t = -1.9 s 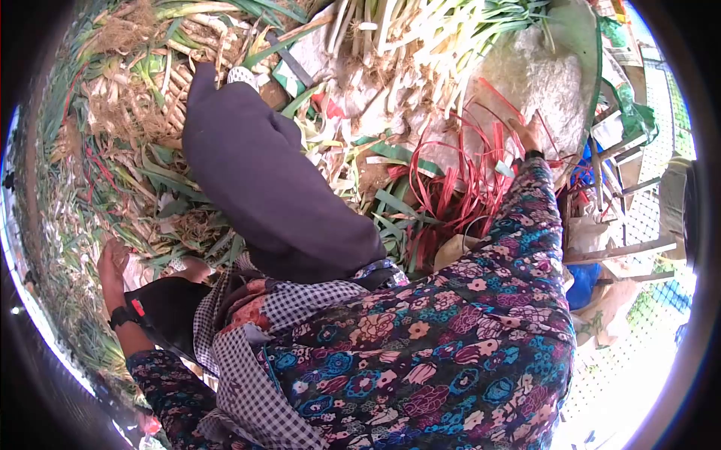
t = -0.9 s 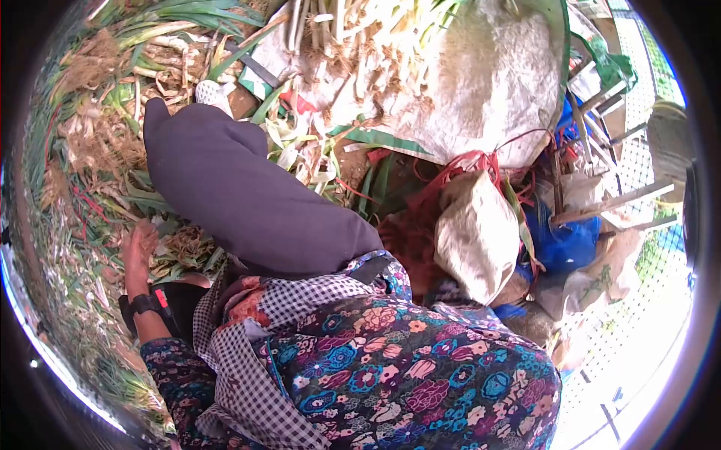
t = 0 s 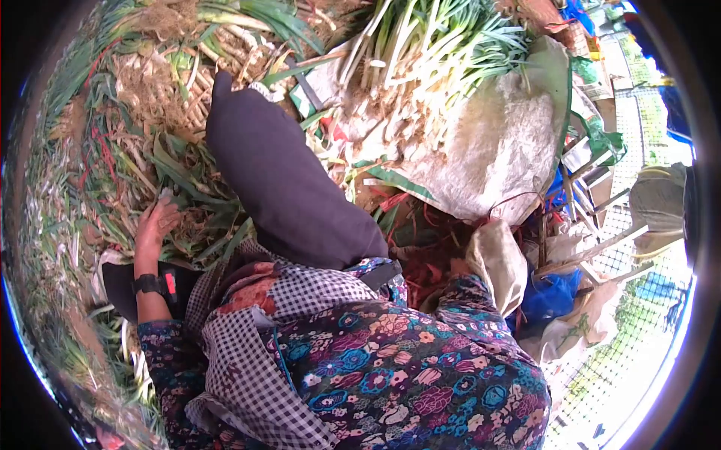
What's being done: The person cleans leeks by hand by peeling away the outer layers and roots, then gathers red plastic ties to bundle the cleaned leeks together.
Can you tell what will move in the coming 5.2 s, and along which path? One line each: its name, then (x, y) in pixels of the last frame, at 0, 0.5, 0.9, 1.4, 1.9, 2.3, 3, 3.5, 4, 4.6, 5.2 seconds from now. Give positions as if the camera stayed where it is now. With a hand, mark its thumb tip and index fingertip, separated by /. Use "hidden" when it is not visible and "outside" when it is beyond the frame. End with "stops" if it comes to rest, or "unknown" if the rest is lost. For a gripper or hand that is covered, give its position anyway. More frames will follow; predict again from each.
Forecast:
bunch of red plastic ties: (426, 264) (438, 236) hidden hidden hidden hidden hidden hidden hidden hidden hidden
long slender leek: hidden hidden (129, 173) (129, 173) (112, 184) (123, 239) (95, 202) (115, 230) (114, 241) (120, 233) (109, 244)
left hand: (157, 201)/(165, 197) (155, 200)/(167, 195) (110, 222)/(121, 212) (95, 270)/(99, 258) (100, 261)/(106, 252) (98, 238)/(110, 220) (144, 214)/(152, 214) (98, 230)/(96, 219) (88, 242)/(92, 232) (90, 232)/(92, 223) (77, 249)/(80, 239)
right hand: (430, 253)/(436, 238) (434, 222)/(442, 209) (432, 184)/(437, 176) (151, 172)/(158, 170) (128, 198)/(133, 199) (170, 251)/(168, 244) (126, 211)/(137, 223) (92, 224)/(89, 215) (130, 152)/(128, 148) (112, 231)/(103, 225) (190, 264)/(187, 260)

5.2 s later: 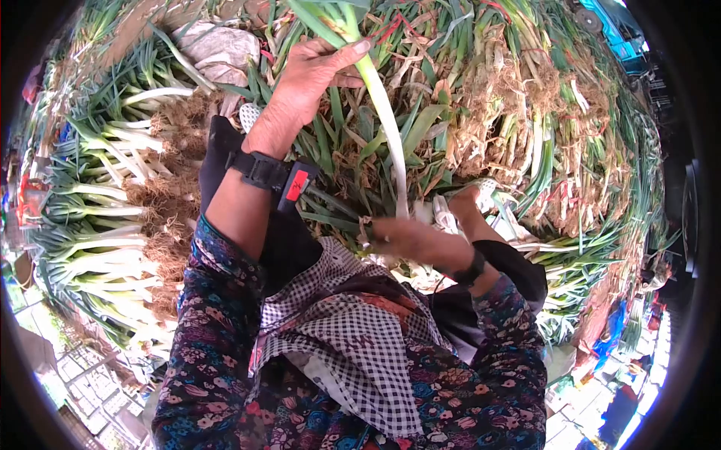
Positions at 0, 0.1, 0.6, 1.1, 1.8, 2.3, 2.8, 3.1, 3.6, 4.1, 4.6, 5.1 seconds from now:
long slender leek: (385, 118) (388, 116) (392, 129) (366, 121) (370, 139) (342, 140) (302, 106) (322, 94) (283, 80) (317, 51) (362, 62) (411, 167)
thick leafy leek: hidden hidden hidden hidden hidden hidden hidden hidden hidden (396, 55) (410, 98) (412, 149)
left hand: (366, 49)/(368, 44) (377, 57)/(381, 51) (389, 71)/(403, 65) (361, 40)/(377, 38) (401, 96)/(389, 63) (332, 37)/(339, 30) (245, 16)/(249, 16) (292, 33)/(288, 33) (235, 5)/(254, 1) (296, 44)/(309, 53) (351, 69)/(359, 79) (400, 76)/(391, 80)
right hand: (386, 243)/(383, 232) (404, 171)/(404, 160) (400, 122)/(395, 121) (398, 230)/(397, 226) (425, 86)/(433, 78) (380, 214)/(372, 209) (402, 256)/(400, 252) (352, 157)/(360, 136) (404, 202)/(404, 197) (401, 55)/(401, 66) (435, 179)/(420, 187) (431, 188)/(431, 174)

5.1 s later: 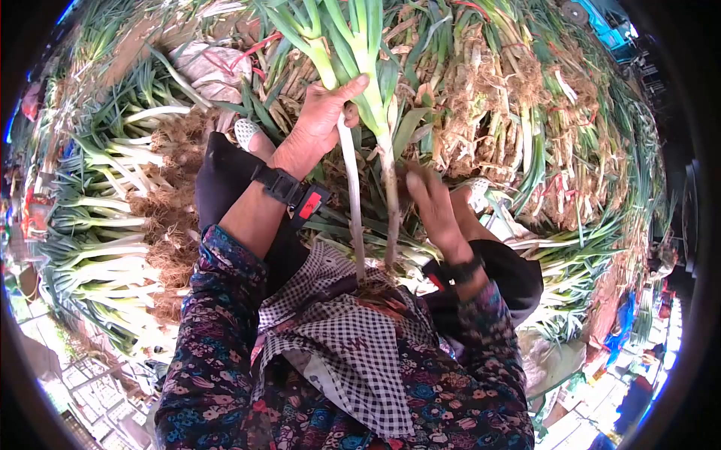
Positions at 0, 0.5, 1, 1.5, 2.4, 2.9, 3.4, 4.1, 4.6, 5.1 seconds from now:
long slender leek: (347, 146) (312, 134) (321, 139) (332, 150) (338, 149) (336, 151) (339, 153) (339, 150) (322, 139) (299, 122)
thick leafy leek: (384, 146) (337, 120) (363, 132) (360, 144) (367, 150) (364, 151) (364, 148) (358, 150) (341, 130) (327, 118)
left hand: (365, 79)/(360, 85) (323, 58)/(320, 62) (335, 62)/(341, 66) (368, 93)/(364, 90) (376, 91)/(375, 89) (371, 89)/(374, 86) (375, 101)/(377, 96) (371, 83)/(365, 80) (342, 65)/(328, 63) (288, 41)/(279, 51)
right hand: (408, 183)/(409, 171) (392, 227)/(391, 224) (369, 111)/(344, 119) (370, 120)/(357, 113) (356, 202)/(357, 190) (367, 160)/(377, 153) (368, 153)/(382, 143) (364, 138)/(373, 129) (387, 200)/(390, 188) (404, 236)/(403, 231)

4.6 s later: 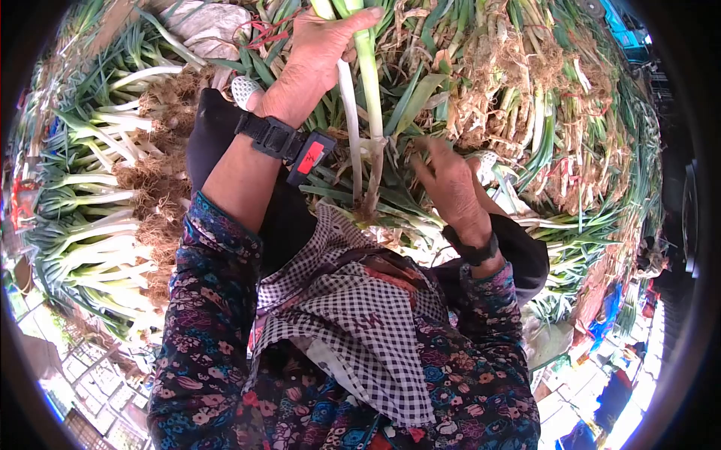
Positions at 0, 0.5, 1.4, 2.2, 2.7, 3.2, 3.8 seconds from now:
long slender leek: (348, 99) (321, 77) (341, 98) (321, 104) (294, 84) (331, 85) (508, 166)
thick leafy leek: (371, 90) (353, 75) (374, 99) (344, 98) (325, 56) (350, 70) (521, 159)
left hand: (380, 18)/(362, 13) outside outside/(326, 2) outside outside (284, 0)/(301, 2) (501, 135)/(491, 110)
right hand: (411, 170)/(415, 158) (416, 207)/(415, 202) (417, 210)/(416, 207) (378, 193)/(381, 186) (435, 217)/(440, 207) (376, 145)/(376, 126) (510, 201)/(503, 179)

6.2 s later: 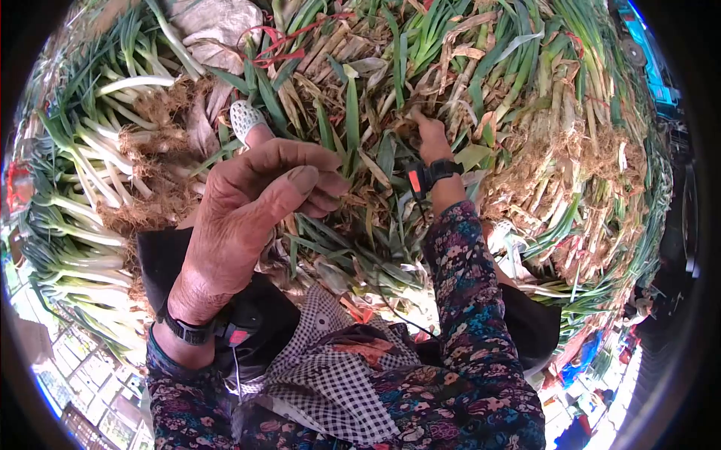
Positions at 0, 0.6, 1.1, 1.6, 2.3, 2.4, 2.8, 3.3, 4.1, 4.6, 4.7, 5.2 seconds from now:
leek with fanned green leaves: (419, 79) (419, 79) (409, 180) (446, 357) (404, 366) (403, 401) (436, 394) (460, 420) (448, 445) (404, 407) (398, 364) (327, 288)
left hand: (305, 169)/(330, 157) (293, 178)/(317, 176) (350, 180)/(370, 173) (449, 199)/(445, 189) (437, 299)/(452, 273) (433, 292)/(446, 273) (454, 305)/(470, 264) (476, 323)/(500, 300) (426, 273)/(412, 251) (415, 260)/(454, 240) (384, 236)/(440, 236) (171, 112)/(243, 113)
right hand: (418, 112)/(423, 113) (367, 112)/(371, 122) (393, 215)/(393, 201) (419, 319)/(419, 308) (404, 267)/(398, 251) (398, 268)/(401, 255) (416, 301)/(424, 287) (446, 338)/(447, 325) (447, 356)/(431, 344) (431, 347)/(431, 328) (418, 348)/(417, 334) (416, 326)/(420, 317)

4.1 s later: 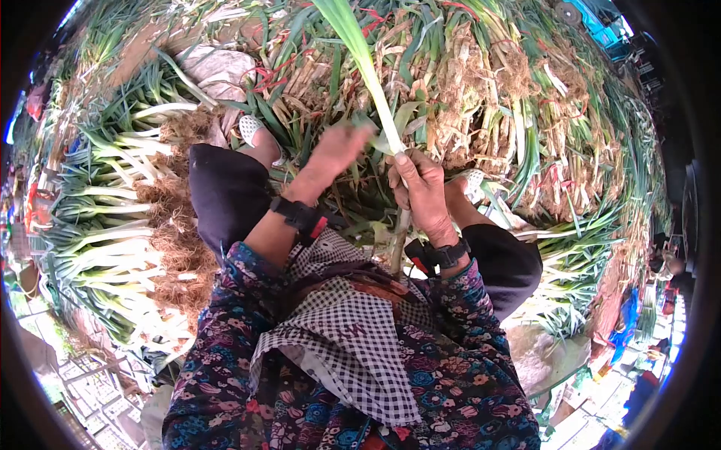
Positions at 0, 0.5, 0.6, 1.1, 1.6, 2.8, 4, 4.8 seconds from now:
leek with fanned green leaves: (389, 126) (350, 144) (348, 142) (305, 131) (325, 150) hidden hidden hidden
single red plastic tie: (270, 79) (270, 79) (270, 79) (270, 79) (270, 79) (270, 79) (270, 79) (343, 102)
left hand: (366, 120)/(362, 128) (334, 72)/(359, 76) (319, 67)/(347, 69) (244, 41)/(269, 37) (228, 85)/(234, 68) (440, 174)/(431, 172) (306, 92)/(298, 82) (368, 128)/(366, 131)
right hand: (399, 156)/(389, 164) (379, 143)/(376, 138) (374, 156)/(372, 153) (400, 217)/(399, 206) (370, 244)/(378, 233) (568, 279)/(570, 279) (367, 194)/(368, 189) (364, 129)/(375, 113)

